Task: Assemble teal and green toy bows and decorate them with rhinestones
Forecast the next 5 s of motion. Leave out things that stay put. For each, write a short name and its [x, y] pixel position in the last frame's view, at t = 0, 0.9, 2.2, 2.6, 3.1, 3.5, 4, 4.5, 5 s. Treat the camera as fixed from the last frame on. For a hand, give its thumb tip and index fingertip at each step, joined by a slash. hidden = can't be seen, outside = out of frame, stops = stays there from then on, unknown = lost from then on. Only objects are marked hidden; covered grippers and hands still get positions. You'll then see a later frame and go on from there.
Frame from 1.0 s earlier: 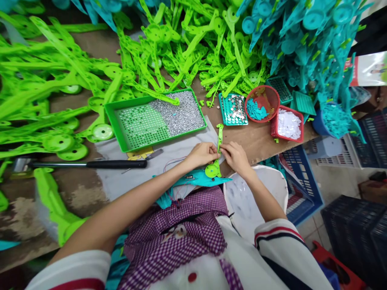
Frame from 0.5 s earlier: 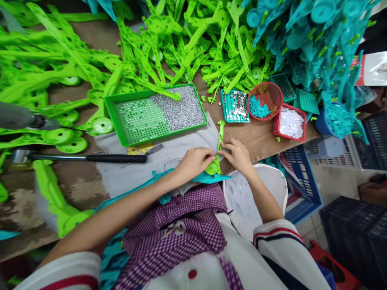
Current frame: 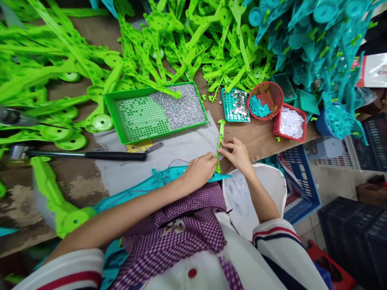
teal toy bow with green limbs: [162, 180] [161, 180] [159, 179] [156, 179] [160, 184] [159, 185] [158, 183] [154, 190] [132, 198]
left hand: [215, 163]/[217, 163] [202, 169]/[211, 164] [196, 176]/[201, 174] [193, 173]/[200, 173] [189, 170]/[196, 172] [187, 170]/[195, 174] [187, 168]/[196, 171] [179, 170]/[194, 168] [120, 192]/[137, 179]
right hand: [219, 150]/[219, 144] [219, 150]/[219, 144] [218, 157]/[220, 144] [206, 176]/[200, 171] [207, 176]/[201, 171] [207, 177]/[200, 172] [206, 177]/[200, 172] [173, 147]/[164, 143] [121, 40]/[128, 45]

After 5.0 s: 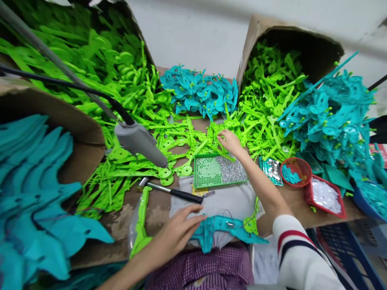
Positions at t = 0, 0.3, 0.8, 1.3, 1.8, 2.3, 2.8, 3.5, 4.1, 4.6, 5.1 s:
teal toy bow with green limbs: [207, 230] [206, 224] [205, 228] [204, 234] [202, 240] [211, 228] [211, 225] stops
clear plastic blade insert: hidden hidden hidden [243, 117] [260, 190] [264, 210] [263, 202] stops
left hand: [197, 224]/[209, 215] [183, 224]/[195, 213] unknown

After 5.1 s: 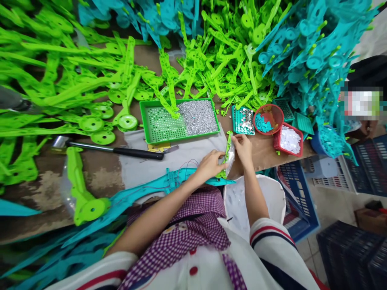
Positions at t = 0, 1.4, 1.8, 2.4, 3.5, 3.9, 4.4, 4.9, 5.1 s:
clear plastic blade insert: [230, 156] hidden [230, 143] [229, 143] hidden hidden [230, 142] hidden hidden
long green plastic limb piece: [166, 106] [166, 106] [166, 106] [166, 106] [166, 106] [166, 106] [133, 97] hidden hidden
right hand: [234, 137]/[233, 138] [173, 130]/[170, 126] [167, 124]/[168, 117] [167, 118]/[169, 117] [181, 89]/[185, 81] [180, 90]/[182, 81] [127, 108]/[116, 101] [165, 87]/[164, 84] [173, 81]/[171, 77]

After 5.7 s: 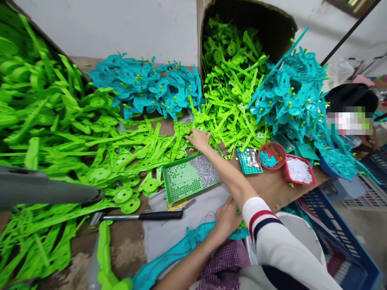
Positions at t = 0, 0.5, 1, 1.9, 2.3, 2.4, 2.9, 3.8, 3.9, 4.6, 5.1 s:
teal toy bow with green limbs: [191, 238] [192, 239] [192, 240] [200, 243] [196, 243] [196, 242] [196, 242] [194, 241] [194, 238] stops
clear plastic blade insert: hidden [244, 193] [245, 196] [249, 196] hidden hidden hidden hidden hidden [248, 205] [248, 198]
short green limb cover: hidden hidden [235, 126] [256, 207] [246, 205] [246, 204] [245, 203] stops
left hand: [243, 210]/[242, 201] [245, 212]/[243, 200] [245, 211]/[242, 199] [254, 225]/[255, 213] [247, 222]/[247, 211] [246, 220]/[247, 210] [244, 218]/[244, 208] [245, 218]/[242, 205] [245, 219]/[241, 207] [240, 214]/[240, 213] [240, 214]/[240, 213]
right hand: [186, 135]/[190, 132] [218, 125]/[222, 126] [236, 127]/[238, 124] [264, 213]/[260, 202] [248, 194]/[244, 185] [248, 193]/[243, 185] [246, 188]/[242, 183] [244, 188]/[240, 184] [244, 187]/[240, 184] [243, 184]/[239, 175] [246, 222]/[253, 224]

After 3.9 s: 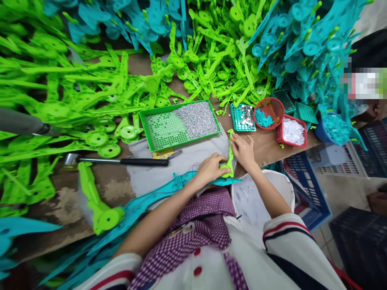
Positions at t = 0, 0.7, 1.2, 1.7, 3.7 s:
teal toy bow with green limbs: [178, 183] [179, 183] [181, 182] [180, 182] [186, 182]
short green limb cover: [230, 157] [230, 157] [230, 156] [230, 156] [231, 143]
gray hanging electric screwdriver: [19, 122] [19, 122] [19, 122] [19, 122] [162, 92]
left hand: [229, 170]/[228, 161] [225, 166]/[225, 166] [225, 166]/[225, 166] [226, 166]/[225, 167] [224, 163]/[223, 158]
right hand: [232, 143]/[229, 140] [231, 140]/[228, 132] [230, 173]/[237, 176] [230, 174]/[239, 178] [98, 103]/[115, 112]

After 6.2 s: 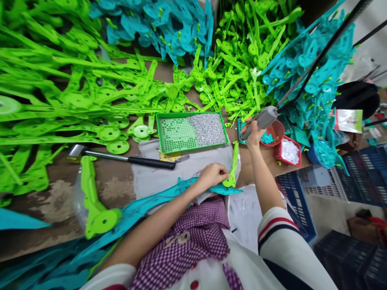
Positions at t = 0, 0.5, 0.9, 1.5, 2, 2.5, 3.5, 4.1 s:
short green limb cover: [234, 167] [234, 166] [236, 157] [236, 157] [235, 157] [233, 166] [234, 167] [236, 158]
gray hanging electric screwdriver: [262, 121] [257, 119] [210, 106] [206, 106] [207, 106] [271, 147] [266, 150] [204, 106]
right hand: [254, 119]/[248, 122] [253, 118]/[247, 121] [192, 107]/[188, 111] [192, 107]/[189, 113] [195, 105]/[188, 110] [265, 152]/[249, 149] [257, 156]/[247, 153] [198, 110]/[187, 114]

